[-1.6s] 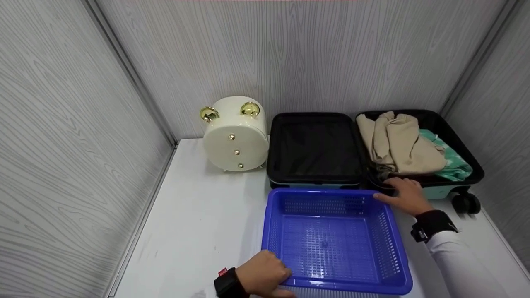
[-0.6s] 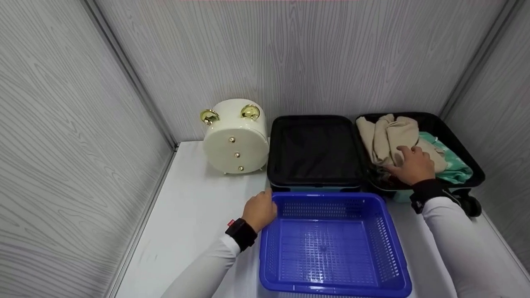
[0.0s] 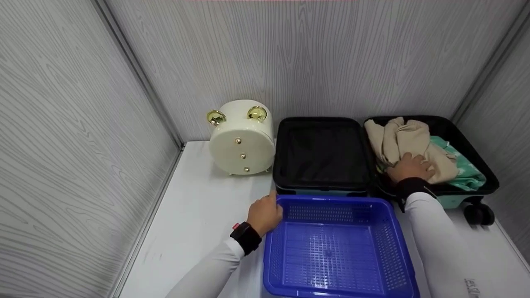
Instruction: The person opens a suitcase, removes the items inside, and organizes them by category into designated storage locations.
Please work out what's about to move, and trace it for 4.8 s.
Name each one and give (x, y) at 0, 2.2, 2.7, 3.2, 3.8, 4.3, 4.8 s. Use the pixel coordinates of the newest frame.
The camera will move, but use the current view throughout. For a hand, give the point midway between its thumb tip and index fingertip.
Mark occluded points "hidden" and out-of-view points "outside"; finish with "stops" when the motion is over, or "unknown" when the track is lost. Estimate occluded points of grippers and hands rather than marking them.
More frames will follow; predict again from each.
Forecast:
beige drawstring shorts: (408, 147) (337, 204) (336, 246) (332, 258) (331, 228) (335, 255) (336, 258)
left hand: (274, 199) (295, 186) (300, 227) (313, 232) (301, 208) (301, 239) (294, 263)
right hand: (394, 158) (358, 185) (352, 229) (355, 248) (349, 206) (355, 247) (347, 273)

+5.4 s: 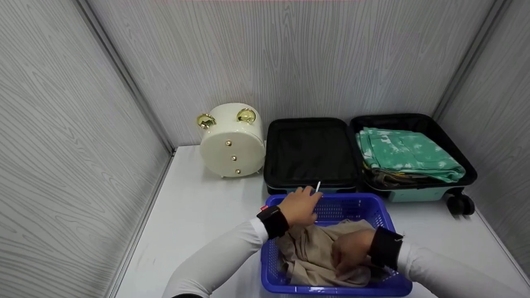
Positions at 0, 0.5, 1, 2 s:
beige drawstring shorts: (325, 253) (335, 256) (338, 253) (339, 253)
left hand: (315, 202) (330, 224) (302, 248) unknown
right hand: (340, 268) (344, 237) (414, 155) unknown

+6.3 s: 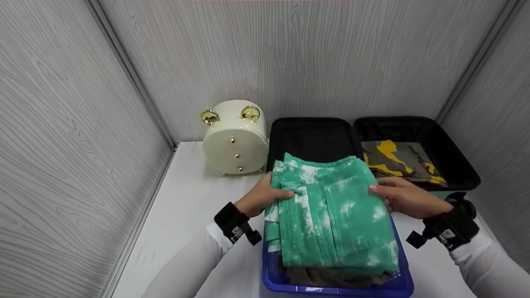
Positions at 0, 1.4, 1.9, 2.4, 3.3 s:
green tie-dye garment: (331, 215) (334, 246) stops
left hand: (288, 179) (295, 209) (300, 254) (305, 245) (289, 195)
right hand: (361, 186) (356, 217) (346, 256) (344, 227) (422, 167)

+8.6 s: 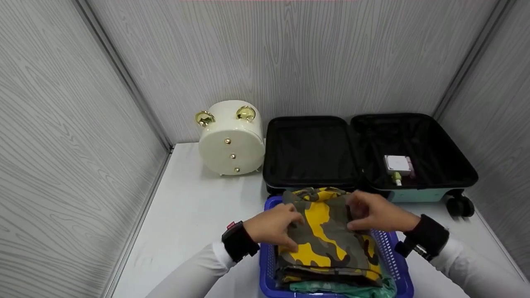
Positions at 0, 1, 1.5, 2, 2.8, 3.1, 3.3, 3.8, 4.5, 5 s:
blue plastic basket: (333, 248) (333, 248) (333, 248) (331, 244) (325, 245) (318, 247) (311, 249) (289, 247) (257, 244) (237, 238)
yellow and gray camouflage garment: (326, 234) (321, 235) (321, 238) (309, 244) stops
left hand: (297, 230) (294, 231) (279, 213) (264, 225) (267, 233) (259, 235) (251, 236) (234, 231) (209, 206) (277, 249)
right hand: (344, 213) (332, 235) (360, 221) (373, 225) (368, 226) (362, 226) (356, 228) (337, 225) (307, 231) (285, 232)

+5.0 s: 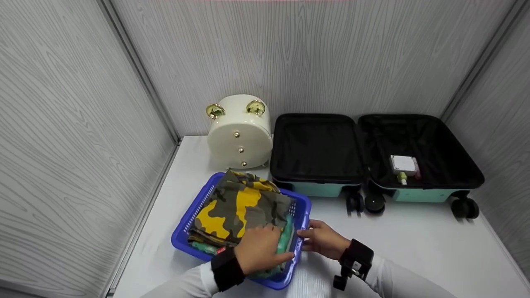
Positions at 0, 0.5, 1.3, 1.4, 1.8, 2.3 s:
blue plastic basket: (243, 228) (238, 226) (217, 219) (217, 220) (217, 220) (211, 220)
left hand: (282, 241) (285, 250) (244, 247) (250, 238) (278, 209) (271, 217)
right hand: (291, 225) (287, 226) (369, 172) (373, 171) (363, 173) (361, 175)

